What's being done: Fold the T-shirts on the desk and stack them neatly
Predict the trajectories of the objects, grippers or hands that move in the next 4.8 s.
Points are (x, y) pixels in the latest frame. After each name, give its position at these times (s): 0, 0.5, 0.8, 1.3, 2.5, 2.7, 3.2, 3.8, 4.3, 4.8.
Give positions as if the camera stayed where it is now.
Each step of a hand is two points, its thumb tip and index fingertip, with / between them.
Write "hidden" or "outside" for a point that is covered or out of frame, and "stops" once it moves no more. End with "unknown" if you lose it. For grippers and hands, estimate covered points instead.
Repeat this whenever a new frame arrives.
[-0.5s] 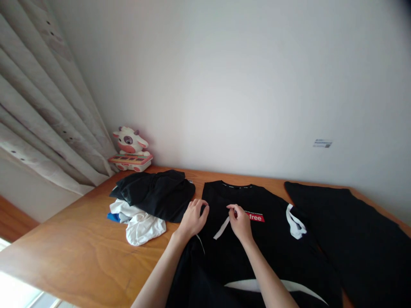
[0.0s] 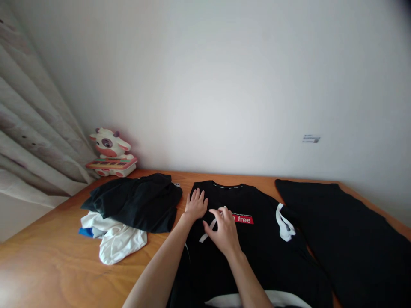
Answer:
black T-shirt with white trim and red logo: (244, 244) (245, 250) (230, 253) (236, 249) (235, 259) (232, 255) (230, 256) (230, 261) stops
left hand: (205, 200)/(203, 192) (207, 208)/(206, 197) (215, 215)/(211, 202) (216, 215)/(211, 203) (232, 232)/(239, 227) (234, 231)/(239, 221) (235, 219)/(235, 213) (234, 219)/(234, 214) (237, 222)/(235, 213) (236, 225)/(236, 211)
right hand: (207, 221)/(210, 211) (219, 214)/(218, 209) (228, 209)/(229, 203) (287, 223)/(290, 225) (264, 206)/(258, 202) (256, 197)/(246, 191) (257, 203)/(254, 198) (267, 244)/(267, 246) (261, 246)/(263, 252) (245, 234)/(242, 224)

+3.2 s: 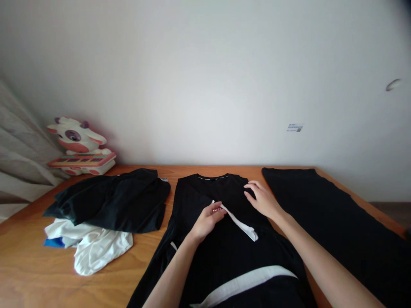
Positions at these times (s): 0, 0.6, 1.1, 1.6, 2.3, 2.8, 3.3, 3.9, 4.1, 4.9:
black T-shirt with white trim and red logo: (222, 246) (222, 252) (223, 250) (224, 249) (223, 253) (221, 241) (220, 241) (221, 237) (222, 241) (226, 250)
left hand: (226, 211)/(225, 204) (225, 211)/(225, 205) (228, 213)/(226, 204) (227, 216)/(226, 202) (229, 223)/(229, 209) (214, 209)/(208, 196) (208, 208)/(204, 195) (203, 214)/(200, 202) (182, 229)/(178, 217) (166, 241)/(166, 235)
right hand: (247, 193)/(243, 188) (257, 231)/(257, 233) (252, 234)/(253, 239) (236, 224)/(233, 214) (232, 196)/(236, 187) (226, 201)/(232, 190) (230, 202)/(230, 197) (234, 207)/(236, 197) (256, 232)/(254, 231) (292, 259)/(288, 251)

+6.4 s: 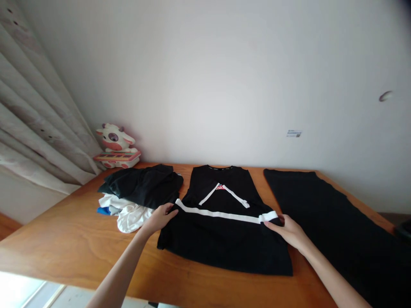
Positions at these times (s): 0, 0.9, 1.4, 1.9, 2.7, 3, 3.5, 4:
black T-shirt with white trim and red logo: (223, 222) (223, 223) (223, 221) (222, 219) (220, 220) (219, 221) (224, 226) (223, 243)
left hand: (180, 210)/(177, 213) (175, 204)/(175, 205) (168, 230)/(171, 229) (174, 220)/(171, 221) (179, 216)/(171, 202) (174, 215)/(171, 201) (166, 225)/(169, 213) (152, 259)/(165, 225)

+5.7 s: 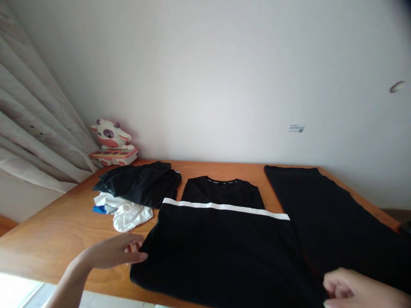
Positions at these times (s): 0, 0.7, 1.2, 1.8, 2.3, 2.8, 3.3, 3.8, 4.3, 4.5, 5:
black T-shirt with white trim and red logo: (223, 244) (222, 233) (226, 224) (227, 222) (226, 228) (223, 237) (220, 231) (218, 225) (230, 223) (239, 215) (360, 237)
left hand: (149, 249)/(141, 252) (168, 191)/(166, 194) (184, 181)/(180, 174) (223, 204)/(221, 194) (202, 223)/(196, 208) (220, 204)/(222, 199) (196, 195)/(192, 186) (189, 189)/(184, 187) (204, 181)/(202, 181) (221, 171)/(217, 170) (353, 197)/(349, 189)
right hand: (318, 287)/(324, 291) (288, 210)/(290, 211) (271, 190)/(272, 186) (229, 198)/(232, 194) (244, 216)/(248, 205) (223, 202)/(220, 194) (242, 195)/(248, 188) (257, 195)/(262, 191) (276, 223)/(273, 220) (298, 239)/(292, 229) (409, 244)/outside

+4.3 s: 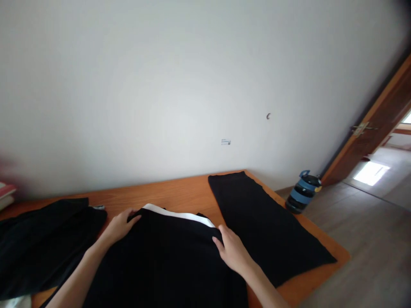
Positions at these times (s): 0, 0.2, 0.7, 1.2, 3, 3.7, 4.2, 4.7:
black T-shirt with white trim and red logo: (170, 261) (177, 249) (268, 226) (267, 224) (230, 224) stops
plain dark T-shirt: (42, 244) (42, 244) (42, 244) (42, 244) (42, 244) (49, 242) (77, 222) (178, 214)
left hand: (140, 214)/(139, 213) (160, 196)/(157, 194) (260, 195)/(257, 189) (274, 275)/(276, 269) (161, 272)/(166, 258) (66, 251)/(67, 233) (15, 226)/(25, 224) (150, 265)/(155, 240)
right hand: (217, 237)/(215, 235) (231, 250)/(227, 241) (290, 218)/(294, 218) (303, 219)/(310, 218) unknown

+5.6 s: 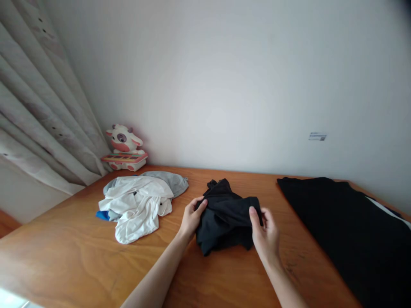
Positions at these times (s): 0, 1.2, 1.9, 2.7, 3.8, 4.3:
plain dark T-shirt: (226, 218) (230, 229) (233, 240) (231, 229) (223, 238) (233, 217)
left hand: (207, 200)/(208, 199) (218, 212)/(216, 202) (219, 221)/(221, 207) (200, 195)/(199, 197) (213, 205)/(217, 203) (161, 189)/(167, 182)
right hand: (252, 211)/(252, 209) (248, 211)/(249, 201) (241, 211)/(242, 209) (267, 210)/(273, 208) (237, 214)/(237, 207) (299, 208)/(298, 209)

